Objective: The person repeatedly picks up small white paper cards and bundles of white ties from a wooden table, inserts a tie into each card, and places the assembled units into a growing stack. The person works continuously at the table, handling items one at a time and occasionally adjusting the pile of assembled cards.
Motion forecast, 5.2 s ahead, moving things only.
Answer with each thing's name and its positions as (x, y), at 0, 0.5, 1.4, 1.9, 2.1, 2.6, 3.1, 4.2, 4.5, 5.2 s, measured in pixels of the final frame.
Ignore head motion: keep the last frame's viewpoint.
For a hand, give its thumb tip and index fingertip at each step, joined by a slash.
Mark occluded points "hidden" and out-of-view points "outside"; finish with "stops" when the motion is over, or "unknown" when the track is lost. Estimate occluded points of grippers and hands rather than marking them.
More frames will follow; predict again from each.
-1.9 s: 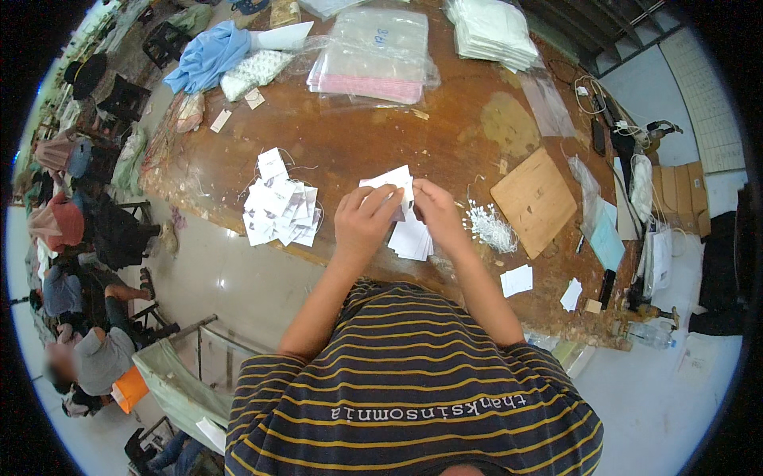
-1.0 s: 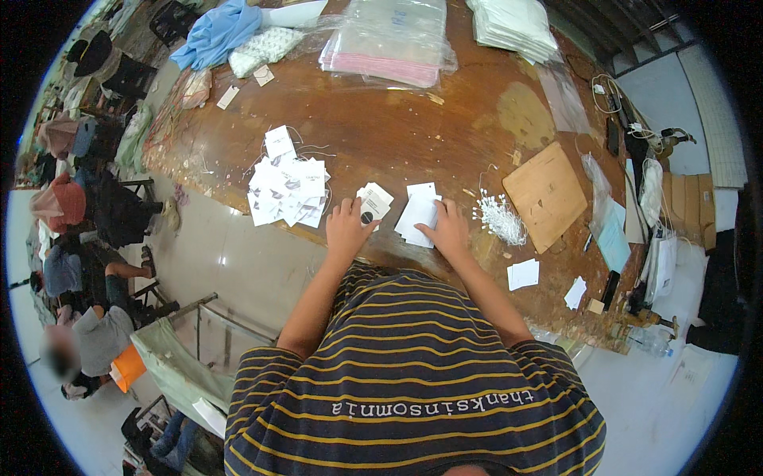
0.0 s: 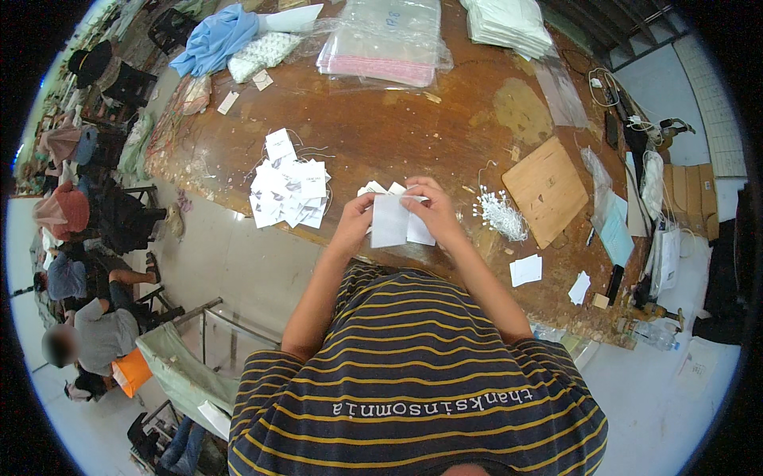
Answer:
plain white paper card: (389, 220) (396, 207) (391, 203) (406, 207) (414, 219) (390, 192) (393, 197) hidden hidden hidden
printed paper tag: (392, 196) (410, 189) (394, 194) (398, 187) (400, 184) (405, 176) (402, 179) hidden hidden hidden
white string tie: hidden hidden (488, 170) (458, 156) (423, 184) (445, 182) (417, 173) hidden hidden hidden
plain white paper card: hidden hidden (420, 219) (420, 219) (420, 219) (420, 219) (420, 219) (420, 219) (420, 219) (393, 221)
printed paper tag: hidden hidden hidden hidden hidden hidden hidden (369, 210) (369, 210) (395, 195)
left hand: (380, 201)/(386, 199) (399, 197)/(396, 192) (389, 195)/(387, 189) (406, 204)/(406, 190) (418, 217)/(418, 205) (396, 180)/(392, 172) (397, 182)/(391, 172) (367, 216)/(355, 198) (375, 227)/(366, 202) (384, 202)/(389, 200)
right hand: (405, 201)/(407, 199) (409, 193)/(415, 179) (477, 181)/(480, 176) (453, 170)/(447, 162) (435, 198)/(427, 186) (478, 166)/(479, 178) (418, 174)/(420, 175) (421, 211)/(435, 193) (421, 219)/(433, 199) (407, 199)/(409, 198)

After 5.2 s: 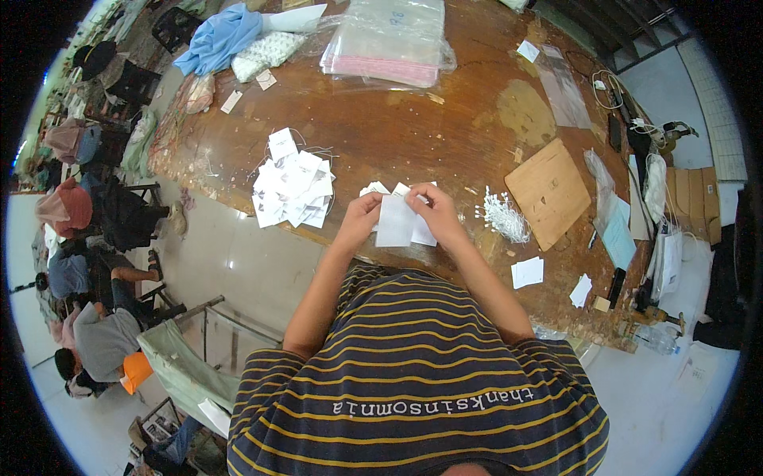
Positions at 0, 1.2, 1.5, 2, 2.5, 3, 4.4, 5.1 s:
plain white paper card: (395, 221) (401, 211) (379, 213) (381, 215) (396, 216) (380, 198) (386, 196) hidden
printed paper tag: (397, 195) (415, 194) (385, 201) (387, 200) (402, 200) (367, 185) (389, 192) hidden
white string tie: hidden hidden hidden (488, 185) (517, 169) (412, 200) (428, 175) hidden
left hand: (386, 203)/(391, 201) (404, 198)/(403, 192) (383, 200)/(381, 193) (383, 202)/(381, 194) (399, 202)/(401, 196) (372, 185)/(377, 178) (383, 218)/(388, 209) (384, 215)/(367, 195)
right hand: (409, 200)/(411, 199) (415, 195)/(416, 189) (487, 186)/(491, 191) (489, 185)/(492, 188) (509, 169)/(506, 168) (421, 207)/(415, 207) (442, 153)/(444, 161) (423, 224)/(437, 203)

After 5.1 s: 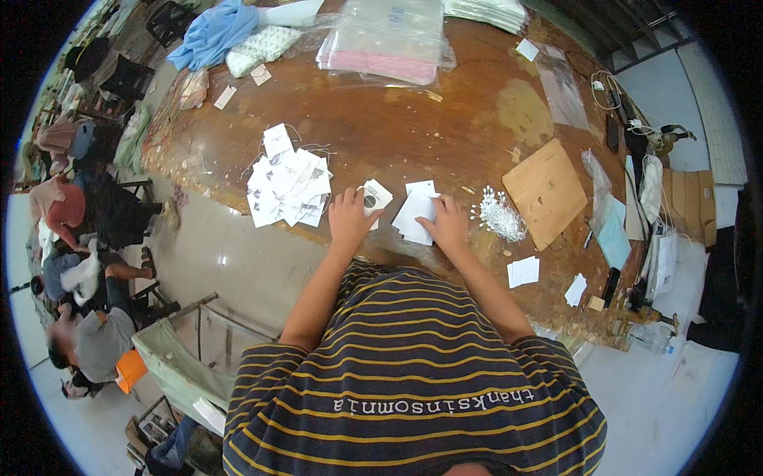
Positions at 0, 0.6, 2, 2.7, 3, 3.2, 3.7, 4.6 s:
plain white paper card: (414, 217) (413, 214) (397, 202) (375, 205) (376, 206) (376, 207) (381, 207) (393, 209)
printed paper tag: (374, 199) (370, 192) (409, 185) (380, 193) (381, 193) (381, 194) (387, 193) (398, 193)
white string tie: hidden hidden hidden hidden hidden (484, 179) (504, 173) (418, 190)
left hand: (380, 209)/(363, 189) (370, 196)/(362, 186) (400, 195)/(397, 187) (379, 195)/(377, 188) (379, 196)/(376, 188) (380, 196)/(376, 188) (385, 197)/(382, 189) (392, 193)/(396, 187)
right hand: (419, 219)/(434, 198) (422, 213)/(431, 198) (410, 189)/(412, 178) (457, 194)/(465, 188) (488, 185)/(491, 183) (487, 183)/(488, 179) (508, 174)/(507, 168) (409, 196)/(405, 190)

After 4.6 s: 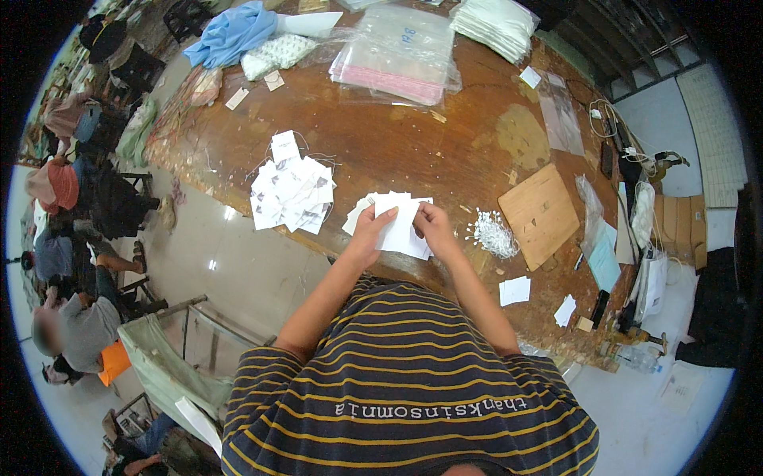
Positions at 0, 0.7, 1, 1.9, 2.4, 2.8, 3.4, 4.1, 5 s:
plain white paper card: (396, 225) (380, 219) (383, 212) (385, 213) (385, 197) (384, 205) hidden hidden hidden
printed paper tag: (399, 211) (389, 202) (395, 197) (394, 196) (391, 188) (392, 199) hidden hidden hidden
white string tie: (418, 209) (415, 210) (430, 195) (406, 190) (412, 210) (422, 189) hidden hidden hidden
plain white paper card: (417, 235) (417, 235) (417, 235) (417, 235) (417, 235) (417, 235) (417, 235) (413, 232) (397, 216)
printed paper tag: hidden hidden hidden hidden hidden hidden (373, 210) (373, 207) (409, 199)
left hand: (394, 210)/(397, 205) (384, 206)/(385, 199) (389, 200)/(386, 192) (390, 202)/(388, 196) (387, 217)/(398, 199) (380, 225)/(395, 208) (376, 225)/(362, 204) (372, 212)/(369, 201) (401, 210)/(401, 206)
right hand: (409, 214)/(405, 209) (427, 212)/(425, 216) (448, 184)/(448, 188) (408, 192)/(410, 192) (406, 194)/(402, 196) (432, 176)/(431, 186) (420, 235)/(433, 217) (424, 226)/(429, 217) (412, 203)/(418, 190)

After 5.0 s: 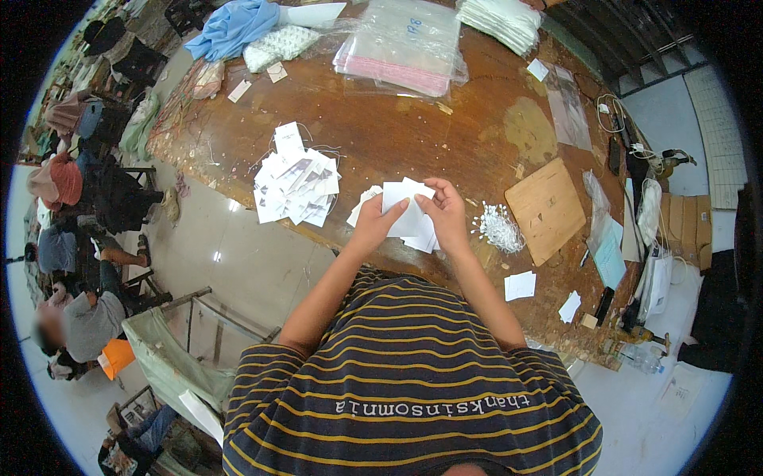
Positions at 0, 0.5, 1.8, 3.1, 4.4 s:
plain white paper card: (402, 209) (403, 210) (391, 213) (388, 233) (373, 206)
printed paper tag: (415, 192) (415, 193) (402, 195) (409, 205) (397, 182)
white string tie: hidden hidden (514, 175) (424, 203) (408, 176)
left hand: (406, 203)/(406, 199) (407, 204)/(405, 199) (398, 203)/(397, 199) (401, 208)/(412, 207) (394, 194)/(392, 187)
right hand: (418, 196)/(423, 183) (421, 197)/(423, 187) (502, 179)/(503, 171) (447, 187)/(420, 191) (410, 178)/(413, 177)

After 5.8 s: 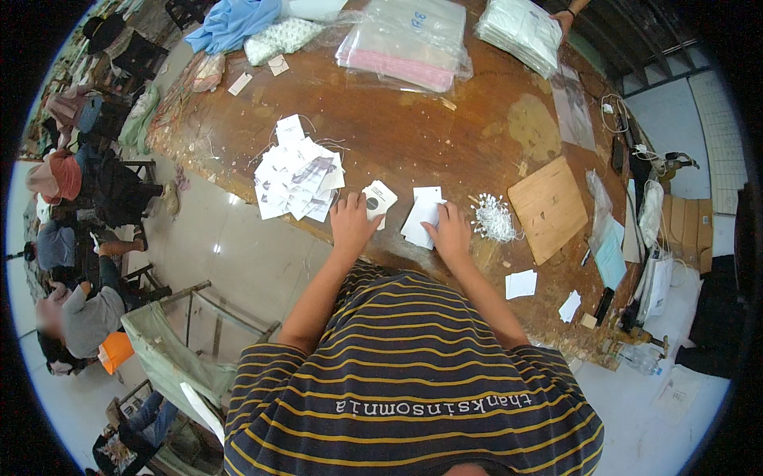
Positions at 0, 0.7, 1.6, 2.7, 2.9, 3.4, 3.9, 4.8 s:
plain white paper card: (421, 221) (419, 228) (424, 232) (419, 225) (412, 225) (412, 227) (412, 234) (352, 232)
printed paper tag: (376, 200) (375, 206) (419, 188) (406, 198) (401, 199) (405, 198) (413, 197) (390, 180)
white string tie: hidden hidden hidden hidden (489, 185) (497, 164) (442, 168) (399, 174)
bundle of white ties: (492, 218) (492, 218) (492, 218) (492, 218) (492, 218) (482, 203) stops
left hand: (380, 217)/(362, 195) (375, 211)/(371, 195) (409, 200)/(408, 193) (401, 205)/(398, 198) (398, 206)/(395, 198) (402, 206)/(399, 197) (404, 205)/(406, 197) (383, 189)/(381, 183)
right hand: (426, 226)/(441, 207) (431, 219)/(439, 212) (422, 195)/(425, 182) (479, 198)/(479, 195) (482, 184)/(482, 179) (494, 159)/(494, 154) (446, 167)/(445, 158) (406, 174)/(405, 174)

